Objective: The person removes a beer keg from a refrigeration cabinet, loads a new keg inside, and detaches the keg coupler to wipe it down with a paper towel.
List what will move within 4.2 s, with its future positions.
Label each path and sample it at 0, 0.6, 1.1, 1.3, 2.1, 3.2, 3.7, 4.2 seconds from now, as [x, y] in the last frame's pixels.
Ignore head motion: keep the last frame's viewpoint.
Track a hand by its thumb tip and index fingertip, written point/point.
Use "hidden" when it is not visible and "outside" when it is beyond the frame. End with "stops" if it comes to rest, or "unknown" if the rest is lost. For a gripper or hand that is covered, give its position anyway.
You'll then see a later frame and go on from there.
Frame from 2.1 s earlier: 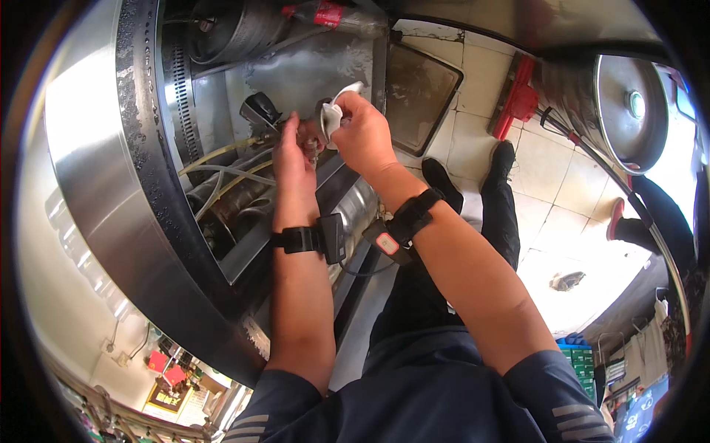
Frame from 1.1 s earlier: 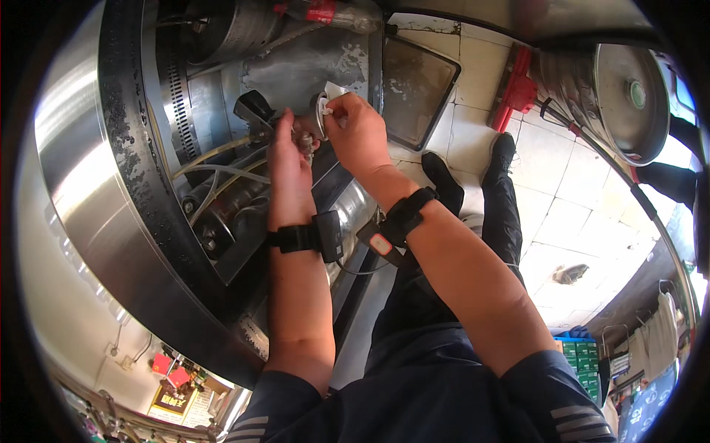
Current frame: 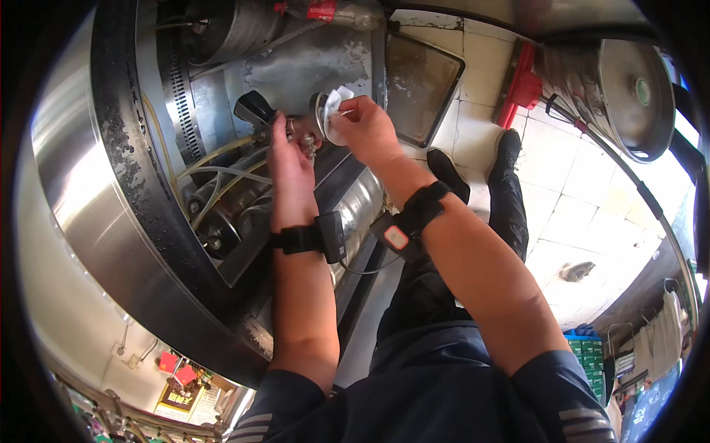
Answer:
white paper towel: [336, 107] [335, 103] [392, 132] [370, 123] [349, 131] [351, 114] [357, 124] [331, 122]
right hand: [341, 114]/[347, 109] [338, 116]/[341, 105] [395, 140]/[396, 137] [372, 124]/[374, 117] [356, 138]/[361, 136] [352, 118]/[359, 111] [355, 119]/[354, 117] [334, 127]/[340, 124]

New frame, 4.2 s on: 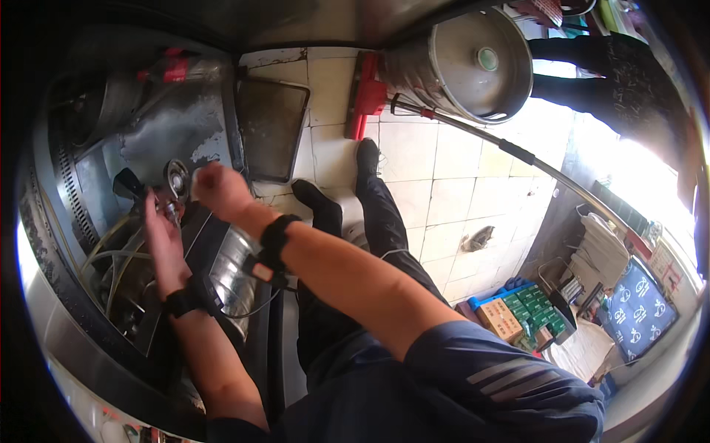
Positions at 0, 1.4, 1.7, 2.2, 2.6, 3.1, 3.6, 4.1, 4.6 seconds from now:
metal keg coupler with black handle: [162, 193] [163, 204] [162, 206] [163, 205] [166, 205] [175, 187] [163, 196] [154, 187] [150, 188]
white paper towel: [196, 179] hidden [419, 140] stops
left hand: [147, 191]/[161, 185] [139, 192]/[149, 196] [140, 192]/[148, 194] [141, 192]/[148, 192] [142, 192]/[149, 190] [137, 193]/[156, 194] [145, 192]/[164, 196] [173, 211]/[169, 218] [169, 218]/[171, 228]
right hand: [198, 185]/[202, 180] [462, 179]/[471, 172] [458, 184]/[460, 187] [451, 187]/[451, 188] [442, 184]/[442, 183] [346, 179]/[347, 158] [167, 215]/[158, 158] [168, 193]/[169, 153] [161, 191]/[162, 149]

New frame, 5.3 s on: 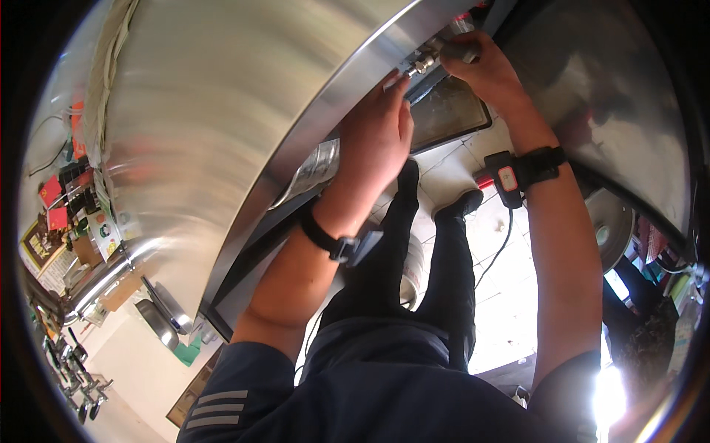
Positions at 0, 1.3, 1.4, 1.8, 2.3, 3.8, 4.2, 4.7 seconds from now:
metal keg coupler with black handle: [444, 51] [444, 53] [443, 53] [442, 51] [436, 49] [419, 52] [391, 78] [378, 79]
left hand: [405, 103]/[411, 86] [389, 49]/[401, 41] [400, 49]/[402, 44] [411, 51]/[409, 47] [403, 46]/[408, 44] [401, 28]/[402, 40] [378, 41]/[383, 46] [368, 42]/[377, 47]
right hand: [445, 60]/[459, 38] [448, 48]/[453, 38] [446, 51]/[452, 38] [445, 50]/[455, 34] [440, 55]/[455, 39] [425, 72]/[446, 44] [440, 115]/[471, 69] [490, 232]/[505, 215]

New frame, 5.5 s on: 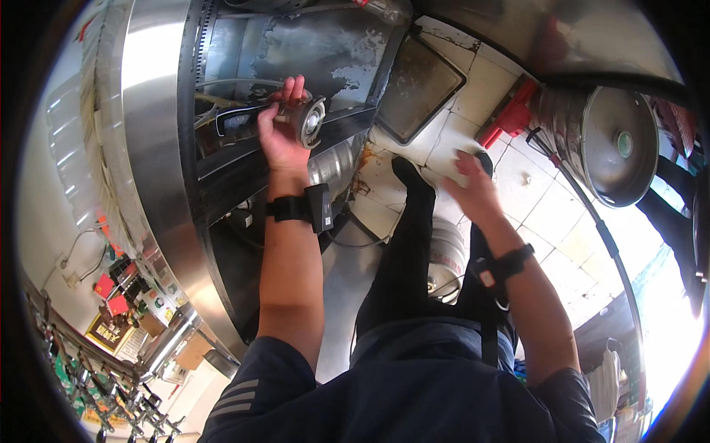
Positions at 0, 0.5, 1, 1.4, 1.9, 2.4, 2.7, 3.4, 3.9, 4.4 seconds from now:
metal keg coupler with black handle: [295, 117] [301, 116] [302, 111] [305, 107] [305, 111] [291, 123] [287, 125] [300, 113] [286, 110] [295, 108]
right hand: [446, 179]/[461, 152] [315, 145]/[354, 109] [324, 146]/[355, 116] [411, 175]/[425, 159] [525, 269]/[529, 272] [505, 345]/[503, 347] [509, 339]/[505, 340] [503, 338]/[498, 337] [505, 341]/[502, 340] [497, 329]/[494, 330]

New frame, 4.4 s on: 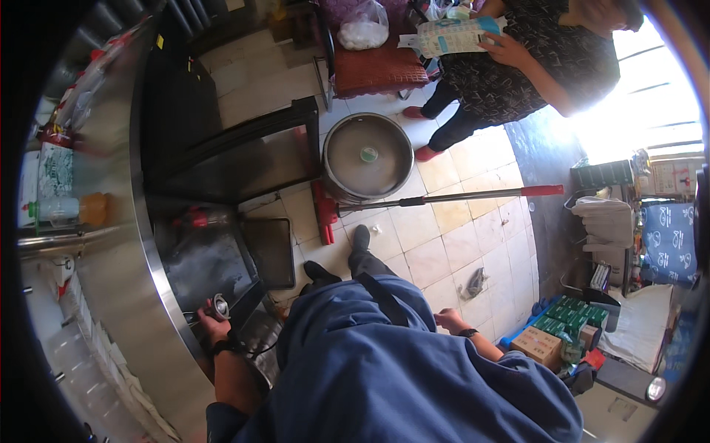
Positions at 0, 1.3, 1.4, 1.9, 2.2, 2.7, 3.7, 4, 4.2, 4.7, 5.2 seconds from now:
white paper towel: hidden hidden hidden hidden [494, 23] [495, 26] [499, 35] [319, 190] [235, 252] [211, 300] [232, 295]
right hand: [431, 313]/[435, 316] [433, 262]/[434, 259] [446, 219]/[447, 214] [511, 32]/[509, 25] [504, 20]/[510, 19] [505, 27]/[503, 24] [484, 68]/[481, 40] [317, 177]/[311, 171] [228, 236]/[233, 239] [215, 304]/[216, 303] [228, 287]/[224, 288]

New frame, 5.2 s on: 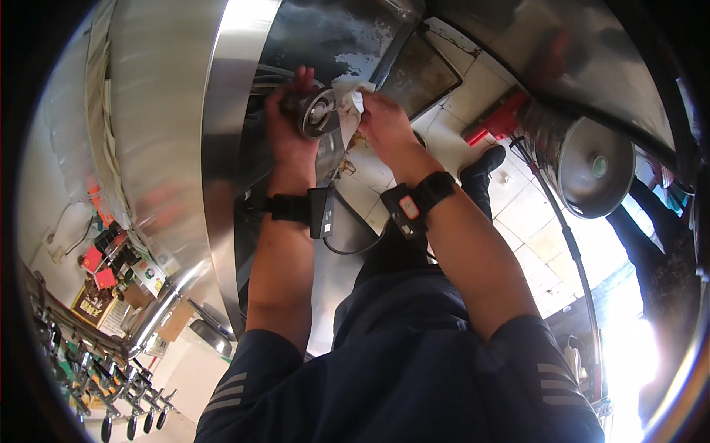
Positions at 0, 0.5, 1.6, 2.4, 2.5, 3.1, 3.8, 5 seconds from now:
metal keg coupler with black handle: [307, 111] [306, 102] [309, 103] [296, 110] [298, 111] [304, 126] [307, 124] [315, 116]
white paper towel: [349, 109] [339, 130] [352, 105] [355, 119] [352, 115] [338, 116] [443, 147] hidden
left hand: [280, 85]/[298, 73] [280, 78]/[296, 70] [278, 83]/[299, 67] [265, 93]/[288, 75] [266, 92]/[289, 75] [278, 101]/[293, 92] [282, 101]/[298, 91] [297, 89]/[313, 82]
right hand: [356, 96]/[348, 90] [342, 110]/[339, 109] [356, 91]/[357, 85] [361, 110]/[360, 103] [358, 105]/[357, 98] [334, 124]/[329, 121] [451, 143]/[446, 139] [563, 196]/[561, 192]

